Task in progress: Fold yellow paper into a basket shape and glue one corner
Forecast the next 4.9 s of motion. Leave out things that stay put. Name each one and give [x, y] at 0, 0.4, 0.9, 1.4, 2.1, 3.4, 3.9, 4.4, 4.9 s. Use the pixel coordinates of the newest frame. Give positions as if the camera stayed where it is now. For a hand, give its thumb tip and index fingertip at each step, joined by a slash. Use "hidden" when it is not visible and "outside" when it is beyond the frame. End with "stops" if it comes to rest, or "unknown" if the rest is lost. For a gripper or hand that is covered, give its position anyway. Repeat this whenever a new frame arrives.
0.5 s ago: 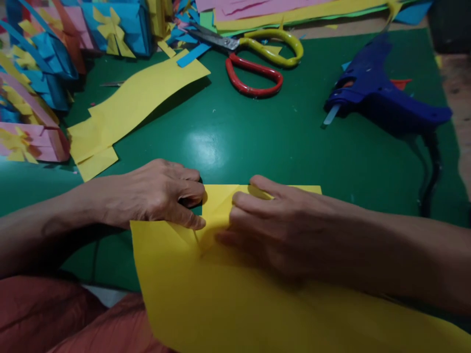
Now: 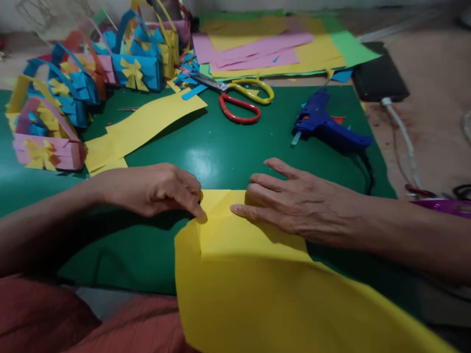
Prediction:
large yellow paper sheet: [254, 289] [265, 307] [264, 293] [258, 294] [261, 294] [275, 282] [262, 272] stops
left hand: [190, 204]/[206, 224] [233, 233]/[231, 245] [232, 231]/[236, 231] [228, 231]/[230, 229] unknown
right hand: [259, 211]/[235, 207] [257, 214]/[244, 208] [326, 241]/[323, 252] [341, 257]/[305, 261] [336, 252]/[301, 262] [333, 230]/[324, 257] [321, 222]/[300, 214] [295, 239]/[314, 243] [302, 237]/[302, 235]

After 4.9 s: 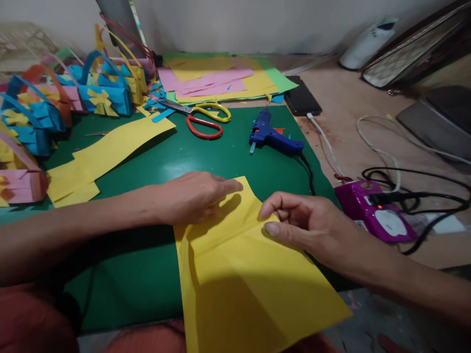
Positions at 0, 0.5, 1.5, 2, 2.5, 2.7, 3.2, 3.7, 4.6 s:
large yellow paper sheet: [239, 267] [242, 259] [240, 261] [230, 257] [221, 264] [220, 261] [218, 261] [217, 266] [228, 277]
left hand: [214, 205]/[237, 194] [237, 181]/[245, 151] [228, 186]/[225, 183] [225, 185]/[223, 185] [215, 184]/[212, 186] [212, 179]/[216, 185] [211, 178]/[218, 190] [217, 198]/[212, 203] [209, 202]/[208, 210]
right hand: [261, 226]/[263, 225] [273, 226]/[273, 232] [267, 255]/[250, 243] unknown

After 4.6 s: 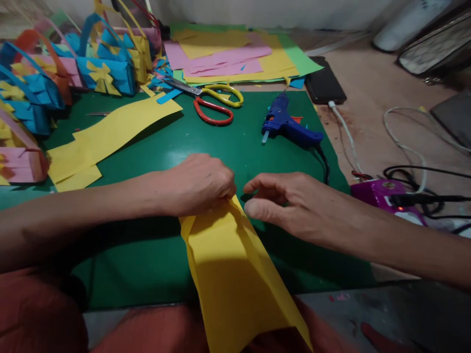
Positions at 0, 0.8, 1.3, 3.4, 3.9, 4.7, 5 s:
large yellow paper sheet: [232, 270] [239, 269] [243, 265] [242, 254] [233, 258] [241, 266] [230, 268]
left hand: [216, 193]/[214, 201] [226, 192]/[221, 195] [214, 192]/[223, 195] unknown
right hand: [235, 209]/[241, 198] [233, 201]/[239, 181] [254, 194]/[240, 175] [238, 192]/[238, 196] [234, 182]/[244, 188] [257, 207]/[261, 213] [263, 212]/[263, 219]

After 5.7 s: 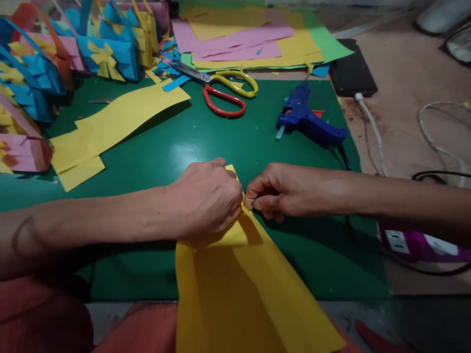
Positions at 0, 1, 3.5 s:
large yellow paper sheet: [239, 273] [239, 268] [229, 257]
right hand: [255, 209]/[262, 216] [224, 187]/[252, 208] [236, 200]/[233, 206]

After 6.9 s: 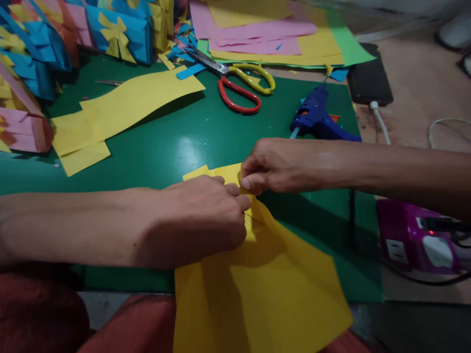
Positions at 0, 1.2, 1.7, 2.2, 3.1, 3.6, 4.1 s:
large yellow paper sheet: [247, 270] [253, 273] [256, 273] [263, 274] [251, 269] [234, 267] [247, 268]
left hand: [216, 223]/[217, 231] [248, 212]/[243, 217] [252, 210]/[248, 216] [261, 212]/[256, 216] [232, 205]/[242, 209] unknown
right hand: [248, 184]/[254, 192] [305, 244]/[277, 236] [327, 308]/[283, 290] unknown

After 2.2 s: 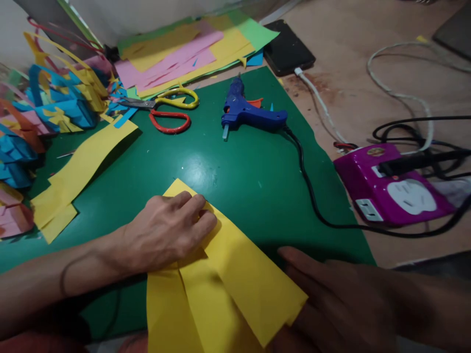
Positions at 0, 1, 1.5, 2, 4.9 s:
large yellow paper sheet: [210, 279] [201, 278] [197, 279] [199, 278] [200, 282]
left hand: [200, 218]/[201, 222] [178, 220]/[195, 218] unknown

